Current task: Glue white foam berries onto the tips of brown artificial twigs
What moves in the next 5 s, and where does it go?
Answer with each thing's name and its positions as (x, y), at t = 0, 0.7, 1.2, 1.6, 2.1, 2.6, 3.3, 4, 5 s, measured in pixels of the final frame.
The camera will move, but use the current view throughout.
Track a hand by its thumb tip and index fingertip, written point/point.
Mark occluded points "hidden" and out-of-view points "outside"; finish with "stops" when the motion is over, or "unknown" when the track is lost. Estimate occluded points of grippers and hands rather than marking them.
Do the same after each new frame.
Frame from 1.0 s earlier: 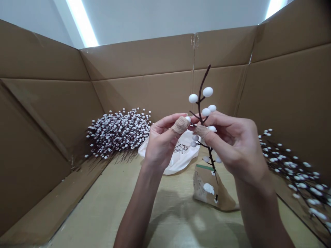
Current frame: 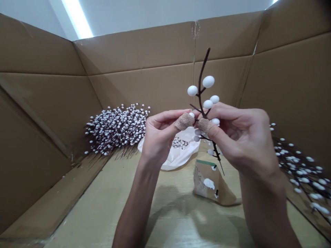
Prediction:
brown twig with white berries: (205, 118) (209, 117) (217, 112) (230, 105) (205, 103) (181, 97) (178, 102) (178, 103) (177, 105)
white foam berry: (191, 116) (196, 117) (209, 100) (230, 84) (201, 74) (171, 69) (171, 81) (170, 83) (170, 85)
left hand: (195, 117)/(190, 115) (199, 120)/(194, 116) (189, 146)/(195, 128) (211, 170)/(213, 163) (211, 155)/(209, 152) (190, 145)/(191, 142) (181, 145)/(183, 145) (178, 147)/(182, 148) (176, 149)/(181, 150)
right hand: (195, 122)/(200, 133) (199, 121)/(205, 134) (210, 106)/(207, 111) (229, 94)/(224, 96) (236, 94)/(219, 91) (182, 143)/(191, 147) (171, 143)/(174, 150) (168, 143)/(176, 151) (168, 145)/(174, 152)

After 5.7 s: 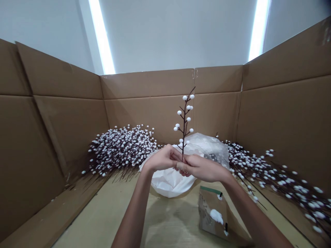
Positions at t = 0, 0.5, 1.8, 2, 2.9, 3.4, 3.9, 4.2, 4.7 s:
brown twig with white berries: (184, 128) (184, 128) (181, 149) (178, 161) (185, 166) (186, 167) (181, 169) stops
white foam berry: (179, 112) (179, 113) (175, 133) hidden hidden hidden hidden hidden hidden
small black glue applicator stick: (227, 228) (227, 228) (227, 228) (227, 228) (230, 227) (233, 209) (199, 169) (195, 177) (199, 176)
left hand: (182, 170)/(187, 172) (183, 170)/(186, 172) (188, 185)/(189, 182) (189, 197)/(187, 195) (194, 202)/(194, 199) stops
right hand: (174, 164)/(181, 174) (175, 165)/(181, 174) (213, 210)/(196, 191) (231, 229)/(215, 213) (234, 224)/(228, 225) (237, 208)/(234, 203) (202, 170)/(201, 167) (198, 175)/(198, 173) (200, 174)/(200, 173)

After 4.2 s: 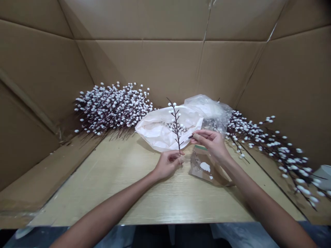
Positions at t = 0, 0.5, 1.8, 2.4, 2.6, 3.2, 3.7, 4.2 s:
brown twig with white berries: (177, 130) (177, 130) (177, 130) (178, 131) (178, 131) (182, 130) (189, 130) (190, 129)
small black glue applicator stick: (191, 137) (194, 136) (189, 139) (189, 140) (191, 138) (201, 128) stops
left hand: (187, 159)/(185, 156) (187, 158)/(185, 156) (189, 158)/(186, 156) (188, 158)/(186, 156) (188, 158)/(186, 156) (189, 159)/(188, 160) (189, 162)/(190, 163) (188, 162)/(190, 165)
right hand: (194, 135)/(194, 134) (196, 134)/(196, 134) (190, 141)/(190, 140) (190, 141)/(190, 140) (191, 140)/(192, 138) (202, 131)/(202, 129) stops

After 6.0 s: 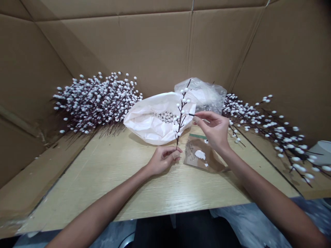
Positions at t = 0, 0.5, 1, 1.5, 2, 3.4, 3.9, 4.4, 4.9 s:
brown twig with white berries: (180, 117) (180, 117) (180, 117) (180, 117) (183, 122) (185, 121) stops
small black glue applicator stick: (191, 114) (191, 116) (191, 115) (200, 109) (214, 100) (191, 117) (194, 114) (208, 103) (206, 104)
right hand: (194, 118)/(195, 116) (195, 120)/(195, 117) (195, 120)/(194, 117) (202, 113)/(203, 110) (215, 105)/(218, 103) (196, 120)/(193, 117) (199, 118)/(196, 114) (211, 107)/(213, 104) (209, 107)/(210, 105)

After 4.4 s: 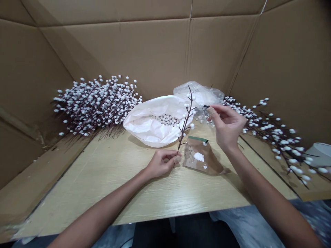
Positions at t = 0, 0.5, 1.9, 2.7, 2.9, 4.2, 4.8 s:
small black glue applicator stick: (206, 106) (204, 108) (204, 107) (205, 107) (206, 108) (209, 106) (213, 102)
right hand: (209, 110)/(211, 107) (207, 110)/(208, 108) (207, 112)/(209, 107) (209, 112)/(208, 108) (210, 112)/(209, 108) (212, 109)/(213, 106) (217, 106)/(218, 102)

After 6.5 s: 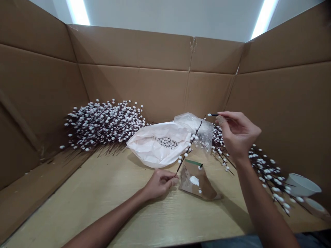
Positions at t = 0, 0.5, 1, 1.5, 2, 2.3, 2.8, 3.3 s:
small black glue applicator stick: (214, 114) (208, 120) (210, 121) (208, 121) stops
right hand: (219, 119)/(219, 114) (214, 125)/(212, 121) (214, 125)/(213, 121) (212, 126)/(212, 122) stops

